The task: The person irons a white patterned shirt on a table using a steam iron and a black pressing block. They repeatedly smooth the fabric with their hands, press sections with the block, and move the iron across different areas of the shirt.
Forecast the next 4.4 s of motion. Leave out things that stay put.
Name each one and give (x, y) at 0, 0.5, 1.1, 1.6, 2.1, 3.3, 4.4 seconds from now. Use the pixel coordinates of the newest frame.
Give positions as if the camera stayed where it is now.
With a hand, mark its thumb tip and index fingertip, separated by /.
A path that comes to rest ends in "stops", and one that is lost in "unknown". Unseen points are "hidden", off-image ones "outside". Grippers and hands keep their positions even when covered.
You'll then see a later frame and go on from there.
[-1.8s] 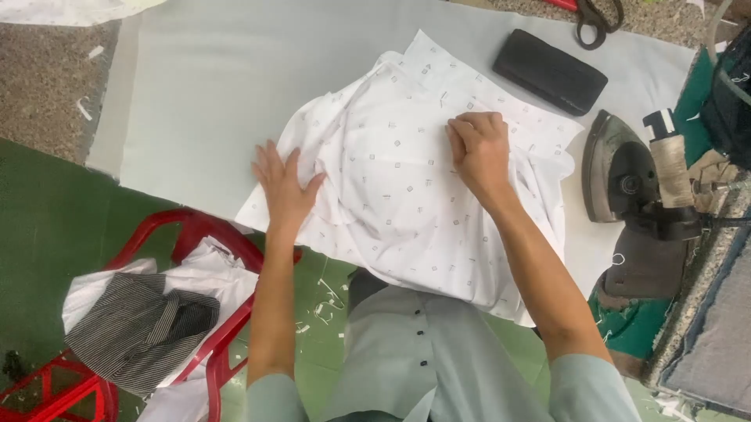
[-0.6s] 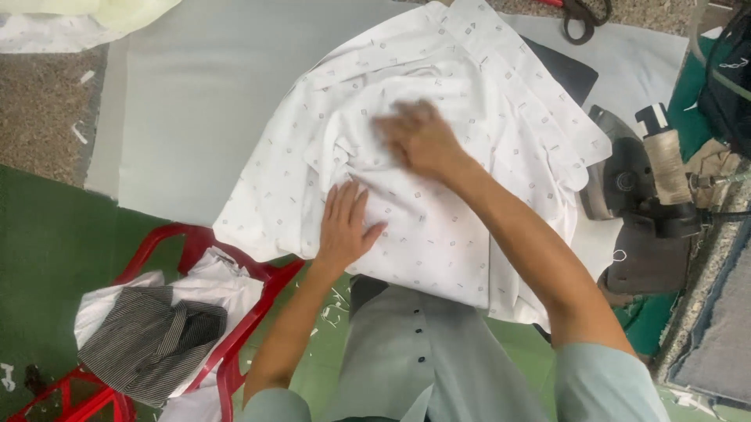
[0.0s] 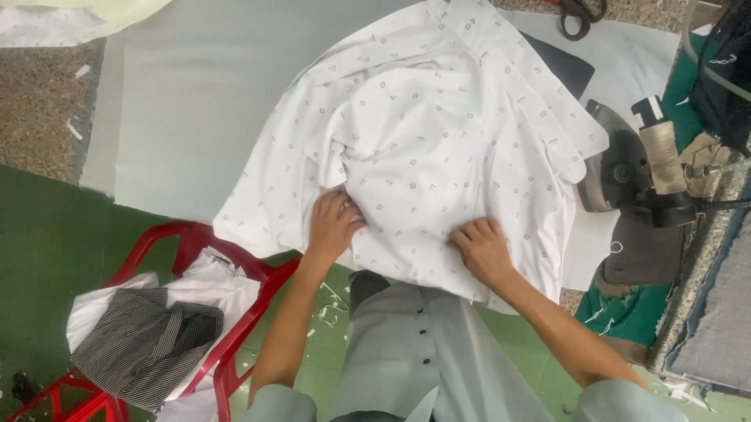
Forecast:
black pressing block: (562, 67) (562, 67) (562, 67) (562, 67) (562, 67) (375, 160) (387, 254)
steam iron: (635, 168) (635, 168) (635, 168) (635, 168) (635, 168) (651, 164) (377, 177)
left hand: (367, 221)/(356, 209) (380, 269)/(362, 245) (427, 172)/(403, 130) (403, 172)/(385, 132) (468, 153)/(458, 118) (335, 169)/(381, 148) (407, 260)/(402, 241)
right hand: (451, 240)/(456, 237) (479, 256)/(485, 246) (561, 78)/(549, 32) (565, 69)/(577, 22) (615, 154)/(635, 136) (633, 205)/(672, 170) (358, 218)/(364, 188)

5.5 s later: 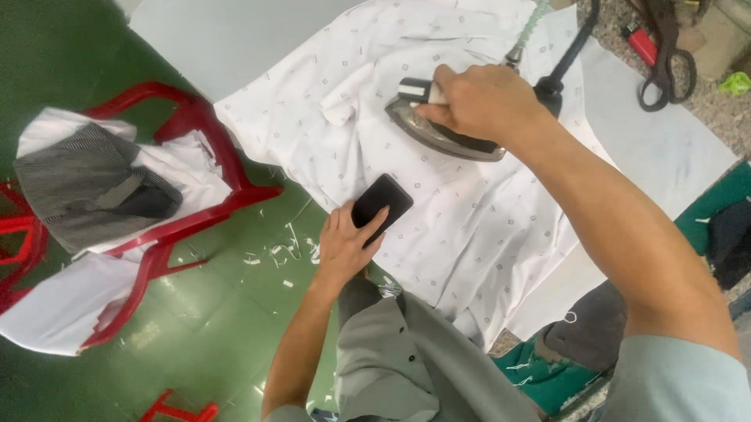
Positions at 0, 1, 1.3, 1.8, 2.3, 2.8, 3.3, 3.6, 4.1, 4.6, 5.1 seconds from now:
white patterned shirt: (428, 164) (428, 164) (428, 164) (428, 164) (428, 164) (428, 164) (428, 164) (428, 164) (428, 164) (442, 158) (438, 163)
black pressing block: (375, 211) (438, 84) (419, 148) (381, 184) (383, 183) (410, 175) (443, 131) (444, 129) (431, 169) (270, 4) (270, 2)
steam iron: (464, 117) (452, 237) (531, 246) (456, 137) (464, 159) (519, 238) (682, 252) (670, 164) (660, 152) stops
left hand: (382, 228)/(386, 207) (437, 111)/(453, 69) (425, 167)/(439, 137) (392, 201)/(395, 172) (391, 202)/(396, 175) (418, 193)/(430, 169) (461, 147)/(473, 115) (461, 146)/(474, 114) (434, 186)/(453, 161) (279, 21)/outside (362, 94)/(357, 93)
right hand: (417, 111)/(453, 93) (417, 248)/(441, 231) (520, 242)/(547, 217) (428, 94)/(461, 111) (442, 120)/(480, 134) (503, 208)/(533, 215) (691, 215)/(725, 231) (659, 145)/(692, 130) (704, 182)/(724, 152) (552, 143)/(559, 136) (488, 96)/(492, 104)

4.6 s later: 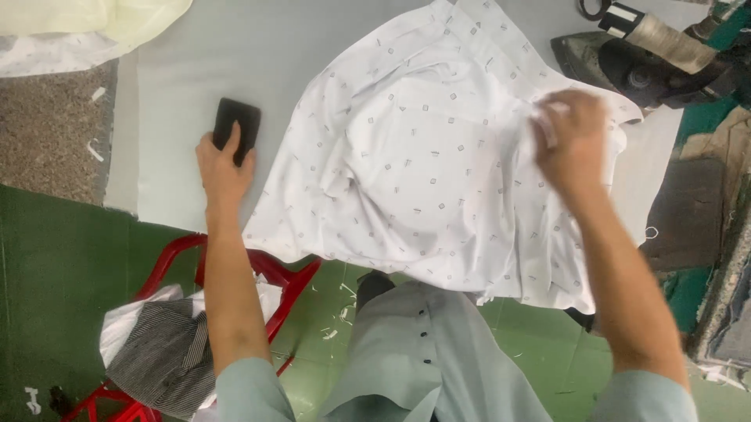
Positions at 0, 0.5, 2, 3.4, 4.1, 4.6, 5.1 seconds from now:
steam iron: (634, 64) (634, 64) (684, 69) (482, 135) (725, 74) (691, 63) (692, 74)
left hand: (250, 150)/(237, 122) (349, 165)/(344, 167) (508, 249)/(506, 206) (444, 220)/(396, 202) (460, 163)/(419, 131) (361, 147)/(329, 121) (361, 169)/(336, 152)
right hand: (535, 114)/(539, 107) (451, 102)/(459, 106) (680, 46)/(716, 21) (450, 126)/(475, 119) (711, 34)/outside (685, 30)/outside (452, 257)/(462, 253)

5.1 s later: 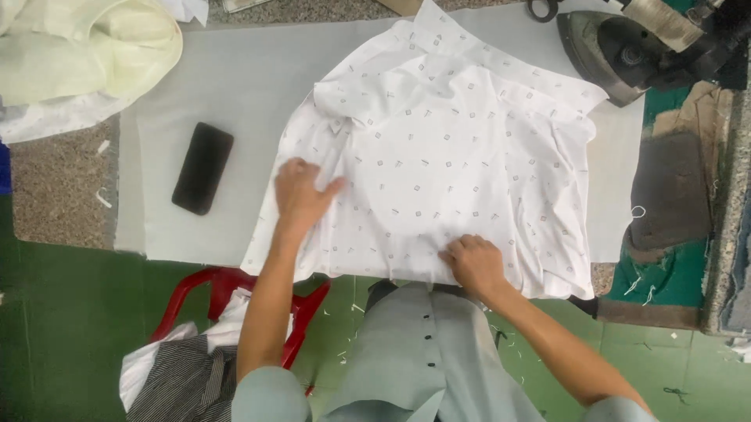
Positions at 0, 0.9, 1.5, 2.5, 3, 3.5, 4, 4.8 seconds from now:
white patterned shirt: (434, 170) (418, 184) stops
steam iron: (631, 53) (631, 53) (637, 43) (415, 147) (433, 244) (426, 168) (618, 121) (630, 75)
left hand: (345, 185)/(321, 172) (309, 219)/(293, 204) (466, 175)/(451, 132) (407, 228)/(370, 199) (363, 261)/(332, 219) (414, 215)/(368, 185) (423, 196)/(383, 171) (213, 181)/(182, 166)
right hand: (444, 256)/(454, 251) (431, 253)/(431, 247) (667, 90)/(690, 18) (382, 140)/(406, 124) (405, 258)/(429, 241) (394, 172)/(415, 158) (617, 87)/(650, 97) (634, 121)/(660, 46)

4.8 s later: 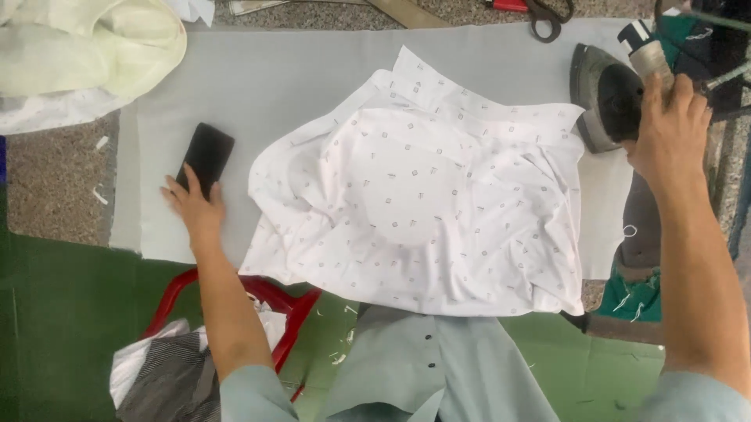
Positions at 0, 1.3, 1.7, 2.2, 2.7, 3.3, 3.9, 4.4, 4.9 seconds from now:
black pressing block: (203, 164) (323, 56) stops
steam iron: (628, 100) (627, 95) (627, 95) (627, 95) (643, 109) (377, 198) (393, 182) (411, 239) (458, 192)
left hand: (213, 181)/(183, 166) (328, 160)/(314, 158) (323, 138)/(314, 133) (407, 178)/(391, 139) (379, 176)/(358, 147) (385, 243)/(351, 218) (397, 246)/(352, 217) (333, 310)/(292, 285) (425, 208)/(390, 173)
right hand: (629, 143)/(657, 74) (430, 262)/(461, 241) (475, 138)/(484, 144) (628, 70)/(658, 39) (641, 83)/(662, 94) (342, 187)/(367, 180) (349, 174)/(378, 157) (382, 262)/(398, 247) (431, 179)/(459, 177)

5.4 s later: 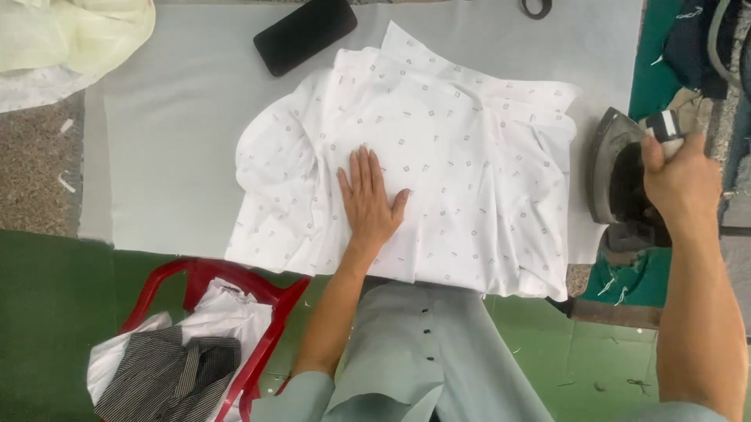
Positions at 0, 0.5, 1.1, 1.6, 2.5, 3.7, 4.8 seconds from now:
white patterned shirt: (408, 173) (408, 173) (418, 176) (380, 185) (370, 158) (370, 177) (364, 179)
steam iron: (640, 173) (619, 137) (618, 134) (618, 134) (618, 134) (618, 134) (393, 160)
left hand: (408, 189)/(371, 152) (309, 150)/(265, 128) (312, 139)/(303, 138) (197, 167)/(194, 175) (188, 122)/(179, 128) (368, 220)/(350, 178) (380, 196)/(341, 163)
right hand: (649, 136)/(686, 137) (624, 84)/(659, 98) (394, 262)/(421, 247) (368, 270)/(378, 279) (475, 24)/outside (472, 183)/(478, 169) (358, 139)/(382, 129)

